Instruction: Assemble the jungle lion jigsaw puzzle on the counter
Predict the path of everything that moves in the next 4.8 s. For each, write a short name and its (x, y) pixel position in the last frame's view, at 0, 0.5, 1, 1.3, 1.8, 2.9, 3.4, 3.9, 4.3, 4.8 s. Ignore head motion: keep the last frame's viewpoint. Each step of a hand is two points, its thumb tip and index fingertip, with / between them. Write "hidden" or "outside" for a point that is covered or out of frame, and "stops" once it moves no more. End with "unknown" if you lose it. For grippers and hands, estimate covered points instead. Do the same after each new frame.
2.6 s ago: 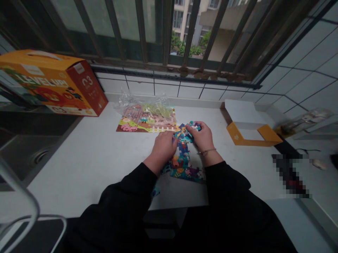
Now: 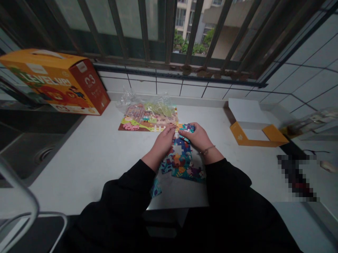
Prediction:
stack of jigsaw pieces: (187, 129) (183, 134) (186, 132) (185, 132) (201, 125) (198, 127) (188, 131) (187, 132) (187, 132) (192, 130)
left hand: (174, 129)/(177, 128) (175, 136)/(173, 128) (175, 135)/(176, 136) (177, 133)/(177, 129) (185, 145)/(187, 135) (173, 128)/(170, 127) unknown
right hand: (179, 132)/(187, 129) (175, 139)/(181, 132) (180, 133)/(182, 130) (177, 135)/(183, 129) (196, 121)/(202, 120) (201, 119)/(200, 122) (182, 127)/(185, 127) (185, 125)/(187, 127) (185, 127)/(186, 127) (194, 119)/(193, 124)

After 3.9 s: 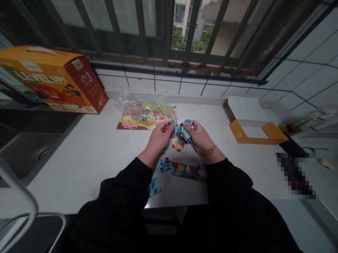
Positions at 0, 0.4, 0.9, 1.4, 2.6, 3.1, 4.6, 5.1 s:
stack of jigsaw pieces: (186, 130) (186, 130) (191, 128) (191, 129) (193, 127) (198, 126) (199, 126) (186, 130)
orange and teal jigsaw piece: (178, 145) (178, 145) (181, 144) (184, 144) (180, 143) (183, 142) (185, 143) (175, 132)
left hand: (173, 123)/(173, 127) (170, 124)/(172, 128) (185, 144)/(181, 129) (185, 148)/(183, 143) (177, 138)/(175, 132) (187, 145)/(182, 138) (185, 150)/(183, 143) (179, 140)/(181, 133)
right hand: (184, 123)/(186, 125) (183, 125)/(185, 125) (192, 117)/(192, 122) (193, 117)/(192, 122) (196, 116)/(194, 121) (204, 112)/(200, 119) (205, 114)/(201, 118) (179, 129)/(185, 125)

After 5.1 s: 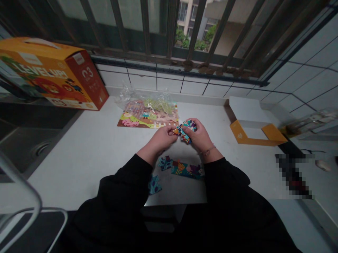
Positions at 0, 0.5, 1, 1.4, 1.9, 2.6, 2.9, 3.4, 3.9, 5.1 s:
stack of jigsaw pieces: (187, 129) (181, 133) (184, 143) (185, 143) (186, 143) (189, 140) (188, 140) (186, 141) stops
yellow jigsaw piece: (159, 135) (159, 135) (159, 135) (159, 135) (159, 135) (159, 135) (159, 135) (162, 136) (163, 137) (176, 135)
left hand: (180, 138)/(182, 132) (175, 132)/(179, 129) (180, 134)/(182, 134) (181, 133)/(184, 138) (182, 130)/(183, 134) (185, 137)/(183, 137) (183, 147)/(181, 148) (170, 135)/(174, 133) (164, 142)/(159, 138) (177, 136)/(181, 135)
right hand: (180, 128)/(186, 124) (173, 141)/(182, 126) (175, 155)/(182, 135) (176, 155)/(183, 136) (176, 153)/(182, 137) (179, 149)/(188, 134) (178, 153)/(186, 133) (179, 150)/(184, 133) (180, 152)/(183, 135) (179, 153)/(184, 137)

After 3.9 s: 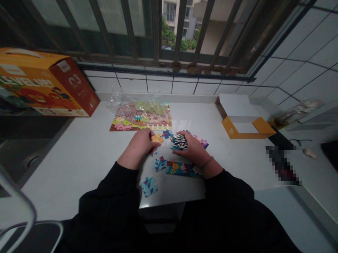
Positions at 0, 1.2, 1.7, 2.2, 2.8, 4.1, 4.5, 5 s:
stack of jigsaw pieces: (179, 142) (179, 143) (181, 141) (186, 136) (193, 129) (183, 132) stops
yellow jigsaw piece: (157, 139) (169, 136) hidden hidden hidden hidden hidden hidden
purple and pink jigsaw piece: (204, 143) (204, 143) (204, 143) (186, 145) (164, 147) (165, 156) (167, 134) (170, 136)
left hand: (158, 144)/(153, 140) (171, 137)/(175, 135) (170, 136)/(174, 133) (180, 137)/(182, 130) (162, 149)/(159, 141) (166, 164)/(163, 153) (171, 140)/(166, 137) (173, 142)/(166, 134)

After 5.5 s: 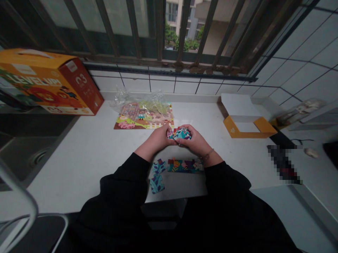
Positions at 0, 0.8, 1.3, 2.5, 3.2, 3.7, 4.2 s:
stack of jigsaw pieces: (182, 134) (180, 138) stops
blue leaf corner jigsaw piece: (157, 184) (157, 184) (157, 184) (159, 186) (158, 166) (163, 137) hidden
blue leaf edge jigsaw piece: (159, 167) (159, 167) (159, 167) (159, 167) (162, 165) (165, 137) hidden
reddish-brown jigsaw piece: hidden (153, 148) (165, 137) hidden hidden hidden hidden
left hand: (176, 143)/(171, 134) (151, 153)/(151, 145) (167, 139)/(167, 140) (153, 193)/(154, 183) (156, 170)/(154, 165) (160, 141)/(160, 139) unknown
right hand: (176, 141)/(180, 130) (173, 147)/(177, 132) (172, 152)/(176, 135) (172, 149)/(175, 133) (173, 149)/(175, 133) (172, 156)/(174, 132) (172, 153)/(176, 129)

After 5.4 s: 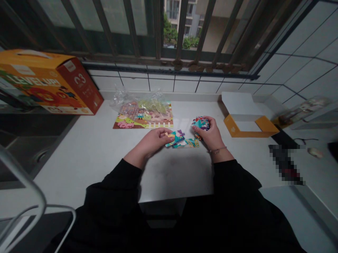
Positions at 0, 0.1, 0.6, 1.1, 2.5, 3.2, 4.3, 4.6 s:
stack of jigsaw pieces: (201, 124) (201, 124) (200, 126) (201, 126) (209, 124) (206, 125) stops
joined strip of jungle jigsaw pieces: (182, 141) (184, 142) (185, 145) (185, 145) (189, 140) (186, 147) (186, 143) (186, 147)
left hand: (174, 139)/(172, 136) (178, 141)/(175, 137) (178, 154)/(175, 142) (176, 153)/(174, 144) (190, 143)/(183, 136) (182, 155)/(179, 144) (184, 137)/(180, 139) (183, 153)/(179, 145)
right hand: (193, 128)/(203, 119) (193, 127)/(203, 119) (193, 127)/(202, 119) (193, 127)/(202, 119) (205, 120)/(212, 116) (200, 122)/(208, 118) stops

